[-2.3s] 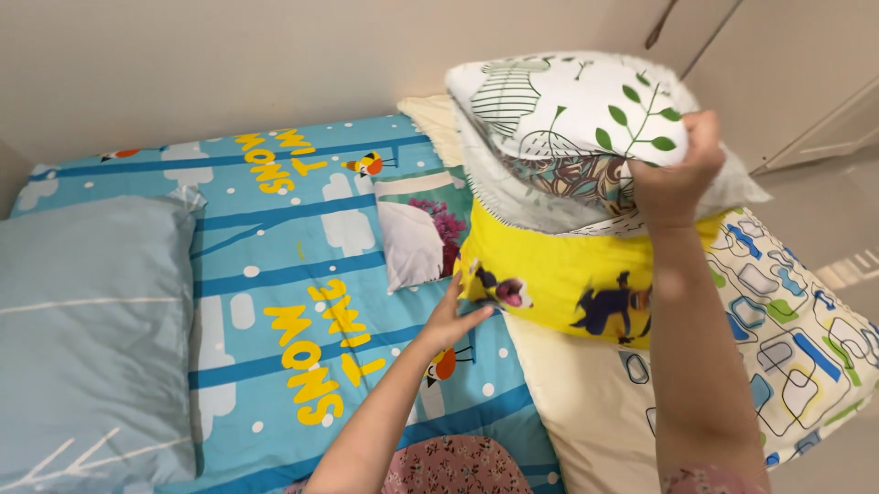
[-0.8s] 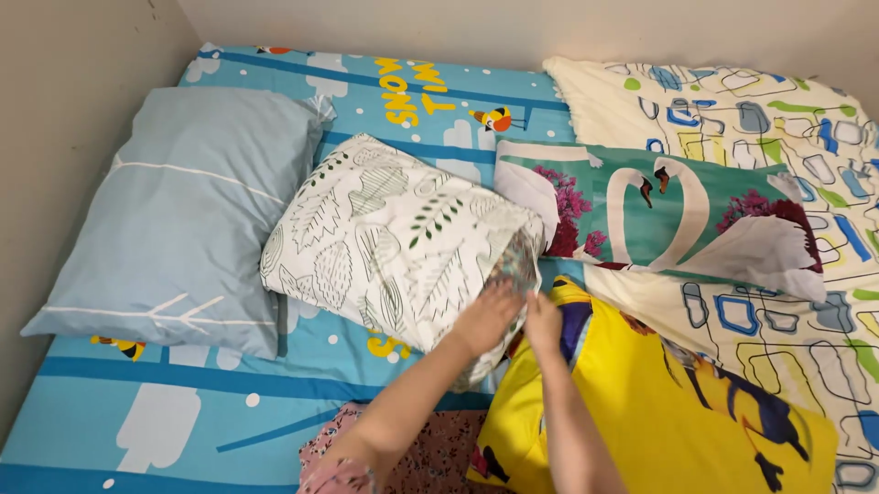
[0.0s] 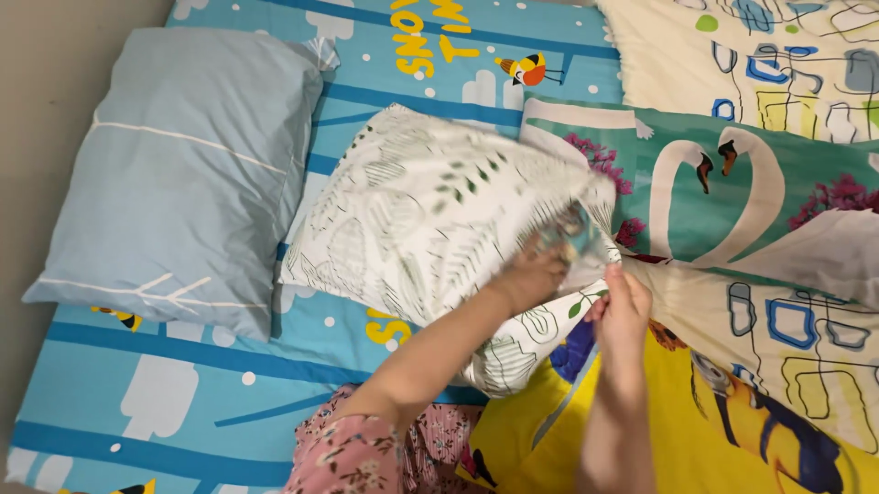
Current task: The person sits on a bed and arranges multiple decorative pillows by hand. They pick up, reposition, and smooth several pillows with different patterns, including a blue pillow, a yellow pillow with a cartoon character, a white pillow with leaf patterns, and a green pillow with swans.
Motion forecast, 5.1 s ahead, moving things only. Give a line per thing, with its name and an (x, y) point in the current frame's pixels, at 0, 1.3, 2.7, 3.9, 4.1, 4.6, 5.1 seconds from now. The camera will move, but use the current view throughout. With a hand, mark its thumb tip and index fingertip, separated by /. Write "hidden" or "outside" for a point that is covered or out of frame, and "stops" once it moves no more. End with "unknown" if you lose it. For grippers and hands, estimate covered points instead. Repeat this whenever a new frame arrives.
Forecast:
white leaf-pattern pillow: (439, 233) (444, 222) (496, 217) (487, 197) (487, 205) (491, 202) (501, 204)
left hand: (552, 297)/(564, 282) (311, 217)/(281, 211) (451, 163)/(426, 125) (422, 162)/(406, 135) (420, 163)/(404, 137) (356, 208)/(297, 122) (317, 130)/(286, 122)
right hand: (614, 271)/(597, 287) (536, 281)/(570, 243) (512, 159)/(564, 123) (443, 209)/(443, 167) (528, 204)/(556, 173) (617, 287)/(669, 240) (699, 208)/(725, 202)

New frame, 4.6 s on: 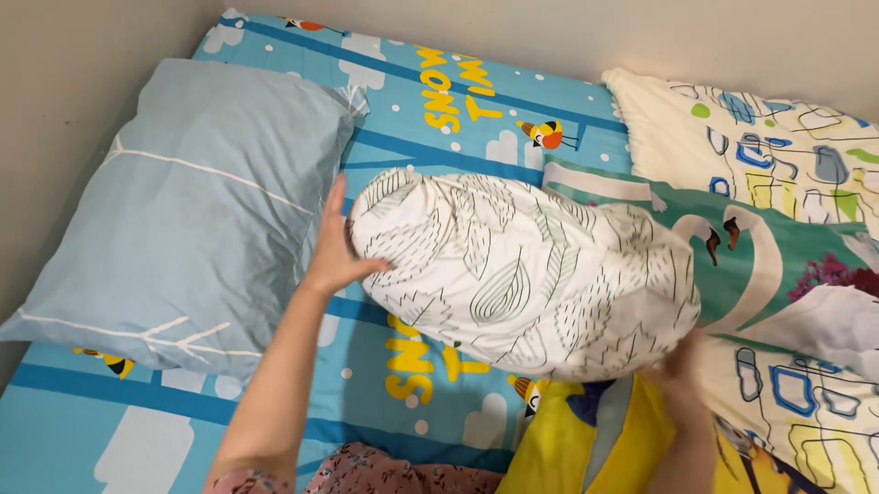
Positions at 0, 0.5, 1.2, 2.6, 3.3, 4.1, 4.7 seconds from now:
white leaf-pattern pillow: (525, 274) (535, 276) (490, 300) (513, 255) (506, 260) (470, 273) (458, 273)
left hand: (391, 274)/(340, 185) (357, 192)/(320, 179) (324, 238)/(358, 245) (454, 217)/(440, 178) (451, 260)/(427, 233) (316, 249)/(291, 211) (476, 268)/(454, 216)
right hand: (641, 365)/(690, 321) (729, 297)/(750, 292) (677, 307)/(682, 280) (550, 256)/(589, 215) (523, 260)/(547, 238) (702, 335)/(721, 307) (541, 301)/(561, 277)

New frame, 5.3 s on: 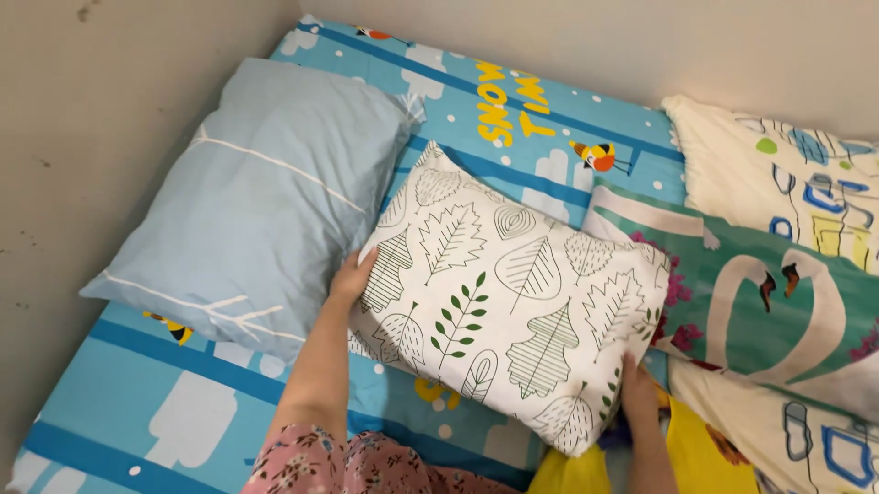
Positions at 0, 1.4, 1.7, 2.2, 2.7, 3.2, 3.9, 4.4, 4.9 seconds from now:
white leaf-pattern pillow: (505, 295) (234, 133) (239, 184) (234, 183) (264, 191) stops
yellow Minion pillow: (666, 460) (666, 460) (666, 460) (666, 460) (666, 460) outside outside outside (660, 445)
left hand: (381, 249)/(365, 244) (215, 313)/(216, 281) (248, 298)/(226, 285) (213, 295)/(167, 288) (310, 218)/(259, 187) (616, 388)/(610, 330) (601, 413)/(582, 407) (559, 323)/(519, 261) (686, 402)/(698, 353)
right hand: (620, 347)/(631, 356) (344, 122)/(380, 79) (324, 211)/(372, 183) (285, 239)/(298, 199) (356, 248)/(359, 198) (726, 445)/(777, 416) outside outside (701, 483)/(752, 463)

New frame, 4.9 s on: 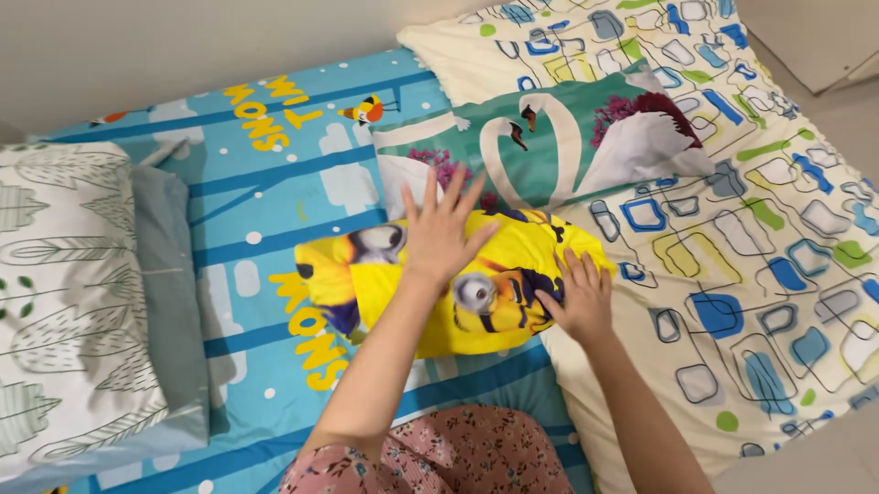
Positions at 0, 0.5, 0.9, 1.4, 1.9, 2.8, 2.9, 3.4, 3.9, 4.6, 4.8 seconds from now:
yellow Minion pillow: (460, 281) (466, 289) (461, 284) (456, 288) (453, 204) (454, 264) (443, 271) (442, 258) (443, 289) stops
left hand: (484, 240)/(471, 199) (493, 274)/(487, 222) (412, 283)/(386, 250) (343, 277)/(342, 280) (287, 274)/(262, 228) (417, 283)/(398, 245) (422, 297)/(411, 255) (349, 277)/(311, 242) (376, 210)/(332, 173) (422, 292)/(404, 260) (417, 310)/(401, 276)
right hand: (537, 288)/(557, 250) (507, 268)/(516, 234) (446, 255)/(478, 211) (561, 240)/(575, 241) (695, 248)/(698, 228) (419, 283)/(435, 237) (411, 279)/(418, 237) (569, 223)/(575, 212) (509, 235)/(531, 210) (452, 281)/(461, 252) (419, 314)/(422, 279)

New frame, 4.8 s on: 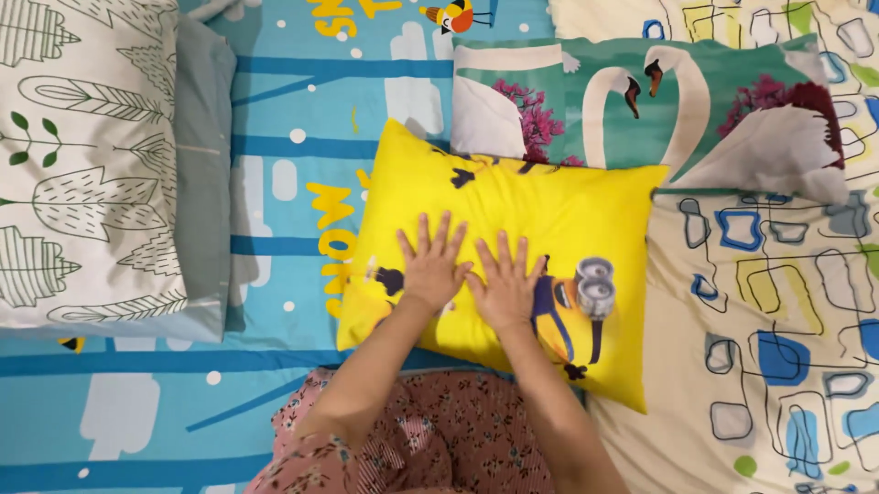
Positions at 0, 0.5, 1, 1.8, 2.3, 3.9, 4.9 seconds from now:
yellow Minion pillow: (501, 261) (505, 262) (542, 251) (510, 268) (506, 268) (528, 233) outside
left hand: (467, 270)/(460, 230) (378, 269)/(359, 260) (326, 141)/(340, 132) (485, 233)/(481, 203) (406, 252)/(388, 225) (410, 234)/(396, 233) outside
right hand: (469, 276)/(482, 240) (629, 299)/(640, 296) (806, 247)/(794, 224) (502, 248)/(526, 213) (628, 240)/(632, 240) (630, 311)/(621, 309) outside

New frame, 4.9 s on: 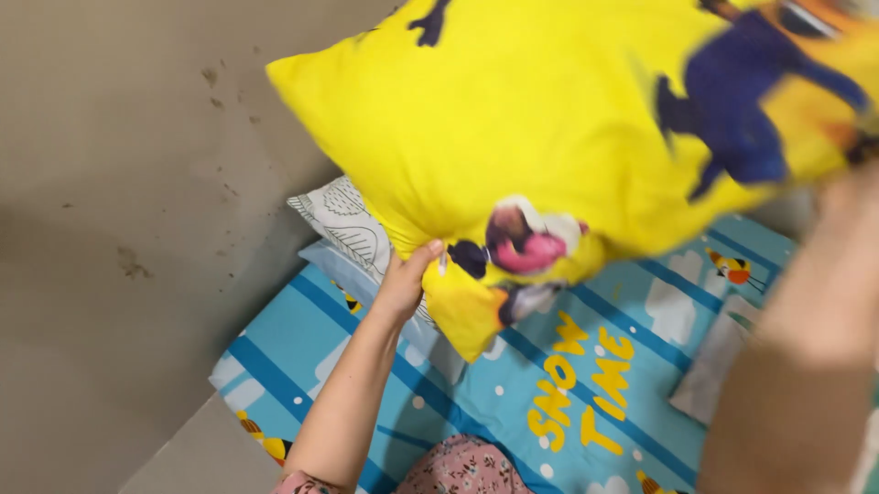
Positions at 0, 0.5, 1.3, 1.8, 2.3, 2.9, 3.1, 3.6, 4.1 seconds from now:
yellow Minion pillow: (577, 130) (477, 133) (482, 123) (495, 132) stops
green swan pillow: (721, 357) (721, 357) (721, 357) (721, 357) outside outside outside outside outside
left hand: (437, 248)/(443, 235) (388, 199)/(364, 202) (372, 168)/(357, 174) (594, 251)/(562, 202) (662, 385)/(620, 354) (698, 355)/(691, 342) (607, 286)/(600, 282) (724, 414)/(742, 378) (790, 429)/(805, 389)
right hand: (853, 96)/(855, 89) (522, 173)/(576, 159) (539, 165)/(564, 151) (681, 352)/(677, 339) outside outside outside (878, 469)/outside (872, 485)/outside

